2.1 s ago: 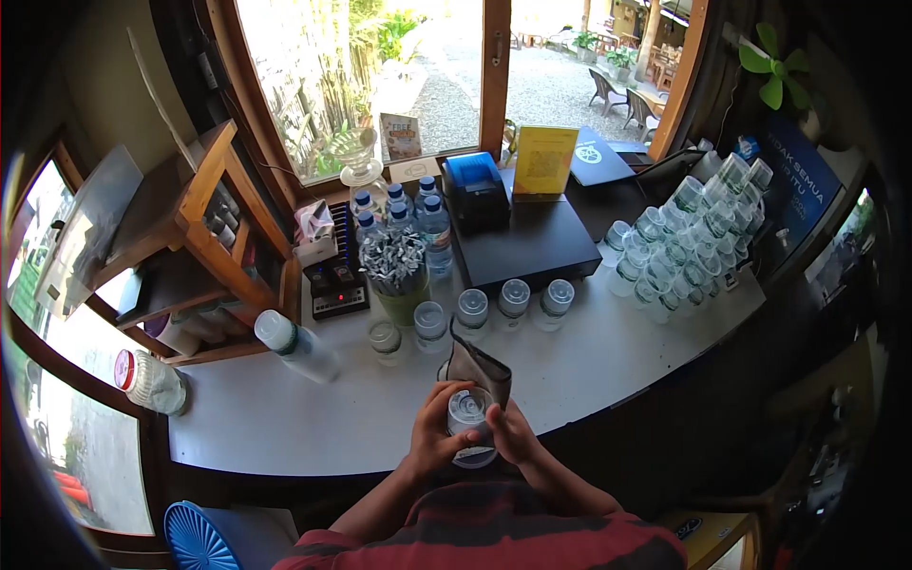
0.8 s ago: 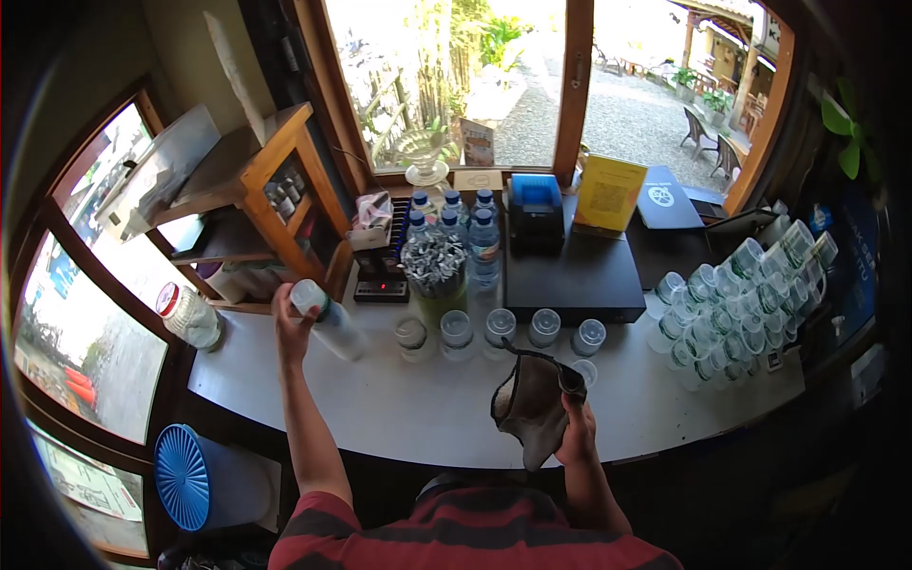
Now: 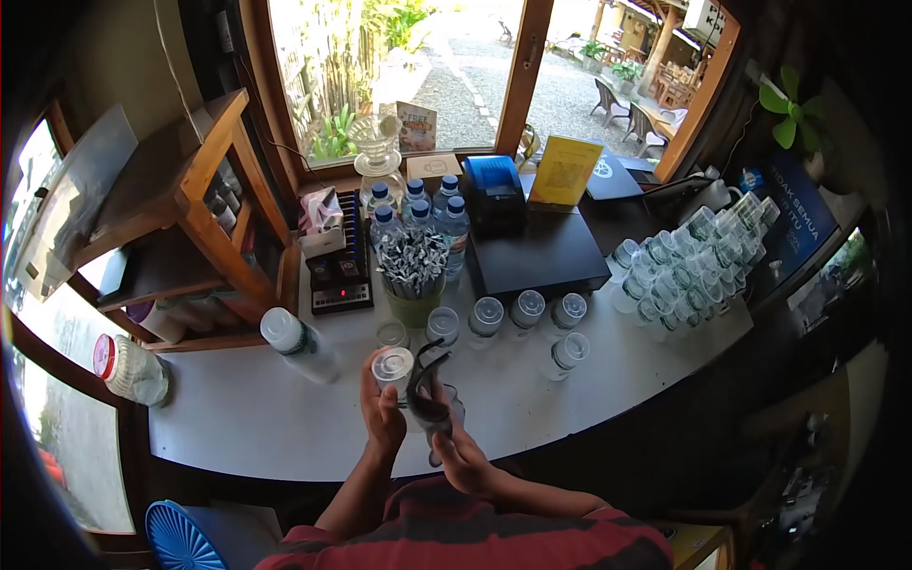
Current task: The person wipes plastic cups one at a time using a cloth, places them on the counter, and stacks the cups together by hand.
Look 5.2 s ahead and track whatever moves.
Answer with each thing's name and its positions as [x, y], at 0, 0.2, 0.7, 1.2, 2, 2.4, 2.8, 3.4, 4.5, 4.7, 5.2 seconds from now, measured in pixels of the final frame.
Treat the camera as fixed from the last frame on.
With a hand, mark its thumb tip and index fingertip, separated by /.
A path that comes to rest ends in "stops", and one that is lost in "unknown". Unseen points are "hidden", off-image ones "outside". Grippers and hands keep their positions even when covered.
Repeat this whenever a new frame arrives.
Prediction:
gray cloth with dark trim: [429, 396] [485, 368] [624, 393] [590, 396] [373, 394] [410, 397] [407, 405] [434, 375] [414, 340] [420, 353] [416, 369]
clear plastic cup with green print: [395, 372] [485, 422] [517, 362] [530, 357] stops
clear plastic cup with green print: [284, 332] [284, 332] [284, 332] [284, 332] [372, 398] [383, 401] [380, 382] [417, 422] [393, 386] [393, 379] [400, 422]
left hand: [394, 392]/[390, 356] [496, 436]/[478, 390] [535, 377]/[508, 342] [460, 376]/[414, 366] [352, 429]/[342, 382] [363, 420]/[371, 379] [369, 401]/[369, 368] [403, 431]/[406, 396] [382, 396]/[386, 367] [381, 390]/[386, 363] [389, 427]/[400, 401]
right hand: [436, 430]/[434, 390] [509, 381]/[494, 381] [658, 353]/[637, 355] [615, 348]/[593, 359] [399, 418]/[395, 348] [413, 414]/[404, 402] [404, 414]/[399, 399] [458, 399]/[437, 397] [427, 385]/[407, 379] [414, 392]/[409, 388] [435, 413]/[417, 390]

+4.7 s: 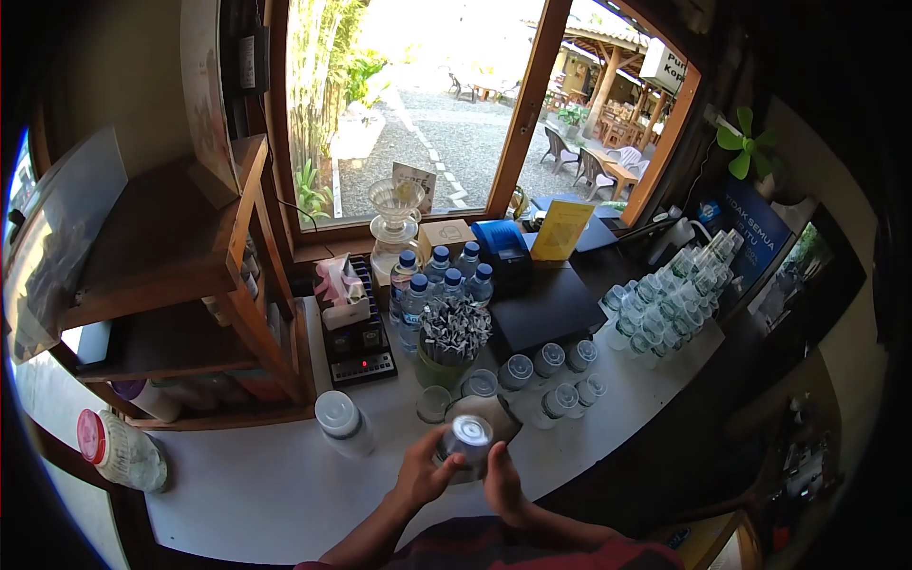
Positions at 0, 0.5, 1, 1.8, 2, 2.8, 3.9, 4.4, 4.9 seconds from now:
gray cloth with dark trim: [489, 415] [486, 430] [445, 471] [460, 474] [468, 467] [578, 466] [459, 415] [448, 439] [465, 445]
clear plastic cup with green print: [467, 443] [481, 480] [457, 516] [427, 483] [440, 484] [527, 416] stops
clear plastic cup with green print: [338, 415] [338, 415] [338, 415] [338, 415] [338, 415] [338, 415] [437, 468] [411, 441] [450, 478]
left hand: [465, 455]/[454, 429] [477, 487]/[471, 463] [439, 492]/[453, 485] [453, 498]/[424, 470] [455, 497]/[432, 468] [530, 443]/[511, 407] [455, 482]/[424, 433] [408, 451]/[395, 413] [455, 483]/[426, 444]
right hand: [496, 450]/[476, 449] [519, 464]/[484, 448] [499, 471]/[460, 468] [462, 506]/[455, 498] [469, 503]/[463, 489] [615, 455]/[600, 445] [458, 443]/[441, 426] [452, 463]/[444, 434] [477, 453]/[457, 443]

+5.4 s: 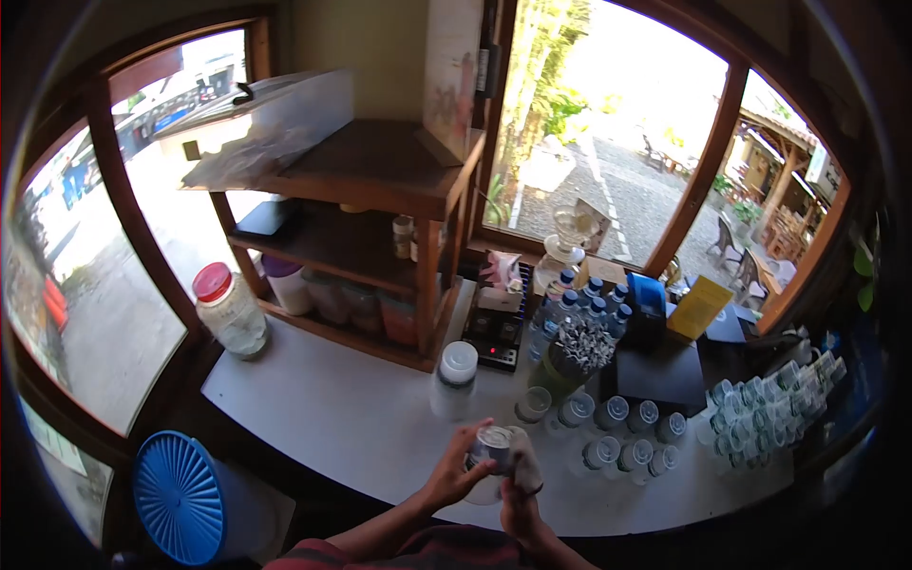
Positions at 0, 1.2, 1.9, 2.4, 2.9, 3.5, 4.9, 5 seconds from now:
gray cloth with dark trim: [523, 460] [579, 527] [541, 481] [531, 451] [521, 452] [507, 432] [538, 510] [544, 505]
clear plastic cup with green print: [492, 452] [522, 475] [563, 446] stops
clear plastic cup with green print: [457, 365] [457, 365] [459, 362] [490, 440] [475, 452] [466, 453] [510, 444] [520, 441]
left hand: [495, 463]/[486, 421] [536, 492]/[518, 453] [479, 375]/[451, 328] [496, 468]/[498, 408] [480, 458]/[478, 418] [460, 453]/[467, 421] [503, 462]/[516, 427] [514, 463]/[526, 426]
right hand: [502, 483]/[503, 460] [605, 519]/[596, 510] [578, 481]/[564, 463] [486, 477]/[503, 447] [489, 471]/[480, 466] [483, 458]/[474, 447] [589, 503]/[564, 490] [595, 499]/[569, 484]

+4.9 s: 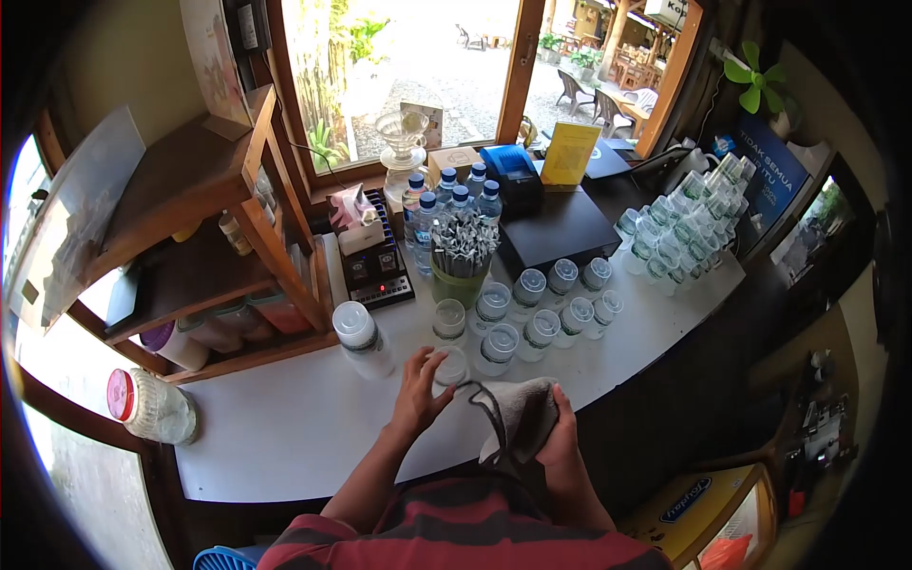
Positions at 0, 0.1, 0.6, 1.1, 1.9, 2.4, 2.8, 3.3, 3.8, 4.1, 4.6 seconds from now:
gray cloth with dark trim: [516, 418] [517, 412] [464, 426] [473, 381] [526, 384] [620, 354] [634, 346] [638, 346] [620, 363] [629, 356] [647, 359]
clear plastic cup with green print: [355, 326] [355, 326] [343, 316] [441, 430] [501, 429] [491, 405] stops
clear plastic cup with green print: hidden hidden hidden [354, 327] [354, 327] [354, 327] [354, 327] [347, 304] [591, 381] [607, 387] [551, 379]
left hand: [455, 391]/[444, 352] [464, 386]/[452, 346] [358, 333]/[322, 299] [448, 458]/[422, 400] [506, 452]/[496, 399] [495, 397]/[450, 382] [385, 353]/[324, 356] [378, 318]/[320, 301] [605, 395]/[577, 365] [613, 405]/[587, 375] [561, 392]/[536, 374]
right hand: [560, 386]/[527, 387] [563, 381]/[529, 380] [497, 404]/[478, 395] [475, 416]/[448, 396] [554, 394]/[534, 382] [666, 353]/[643, 335] [674, 339]/[648, 327] [675, 344]/[649, 333] [627, 381]/[603, 382] [636, 375]/[612, 370] [673, 344]/[660, 337]

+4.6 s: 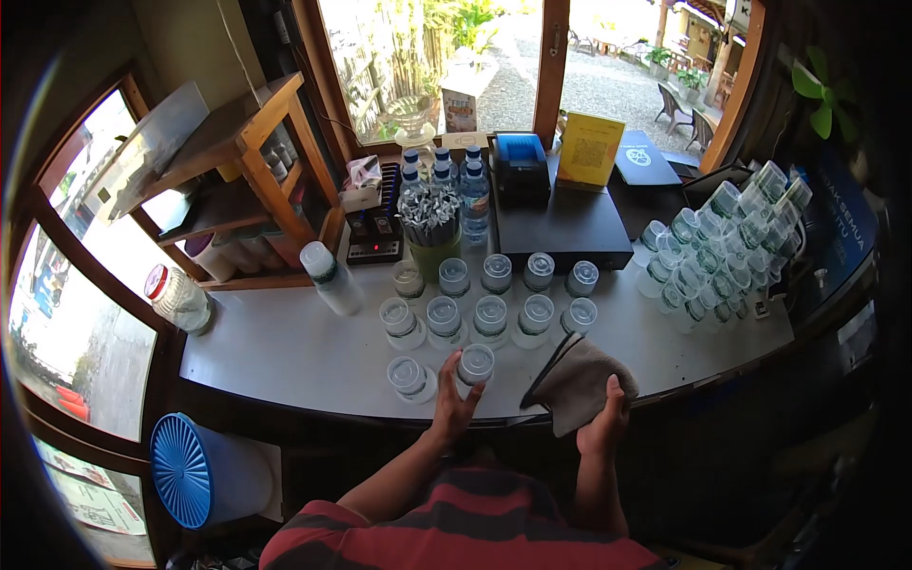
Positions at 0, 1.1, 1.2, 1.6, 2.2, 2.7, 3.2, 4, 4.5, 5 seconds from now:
gray cloth with dark trim: [579, 383] [507, 376] [483, 384] [419, 374] [398, 317] [499, 444] [592, 465] [628, 423] [609, 391] [510, 341]
clear plastic cup with green print: [318, 261] [318, 261] [318, 261] [304, 236] [379, 371] [472, 414] [544, 420] [519, 355] stops
clear plastic cup with green print: hidden hidden hidden hidden [319, 262] [319, 262] [319, 262] [319, 262] [319, 259] [338, 263]
left hand: [483, 385]/[458, 355] [369, 372]/[363, 367] [328, 309]/[304, 294] [301, 238]/[276, 208] [350, 388]/[352, 331] [460, 442]/[469, 396] [519, 407]/[521, 387] [506, 362]/[482, 336] [334, 257]/[306, 244] [326, 273]/[316, 226]
right hand: [616, 377]/[608, 364] [563, 373]/[539, 348] [527, 375]/[511, 353] [452, 377]/[450, 348] [387, 358]/[401, 342] [507, 401]/[484, 387] [548, 450]/[529, 426] [627, 392]/[606, 386] [643, 388]/[640, 366] [490, 382]/[516, 345]

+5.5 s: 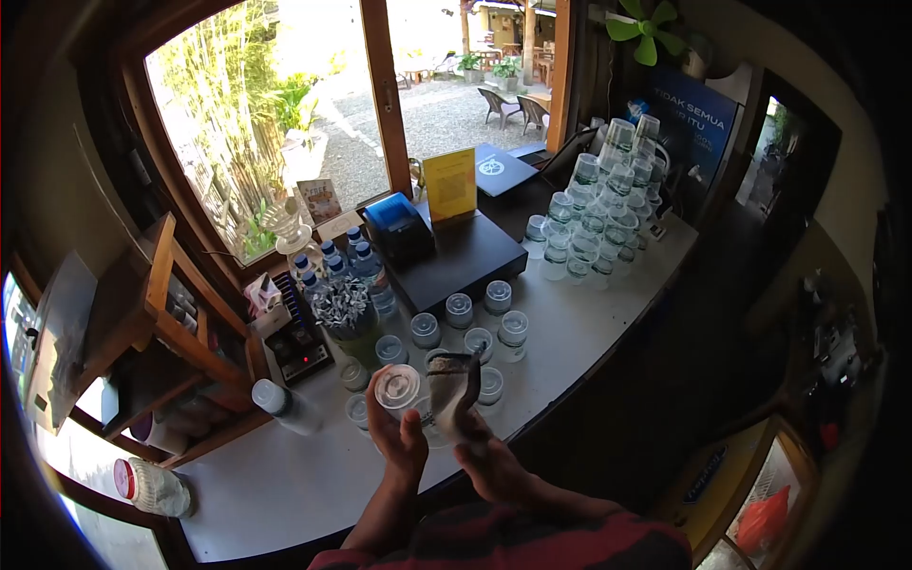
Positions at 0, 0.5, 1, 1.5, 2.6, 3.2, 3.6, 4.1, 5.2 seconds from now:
gray cloth with dark trim: [455, 389] [588, 390] [621, 363] [612, 349] [376, 374] [415, 354] [591, 373] [636, 313] [580, 331]
clear plastic cup with green print: [399, 392] [516, 381] [521, 367] stops
clear plastic cup with green print: [271, 398] [271, 398] [271, 398] [271, 398] [398, 431] [420, 406] [525, 375] [569, 308] [551, 321]
left hand: [414, 413]/[385, 372] [554, 382]/[512, 363] [556, 367]/[537, 345] [431, 395]/[410, 398] [390, 462]/[342, 404] [423, 441]/[375, 372] [535, 370]/[502, 331] [590, 312]/[570, 285] [289, 396]/[246, 405]
right hand: [455, 449]/[446, 418] [603, 384]/[588, 394] [636, 347]/[624, 347] [654, 320]/[624, 314] [392, 405]/[379, 389] [428, 360]/[412, 368] [546, 359]/[526, 350] [650, 302]/[631, 297] [616, 300]/[589, 292]

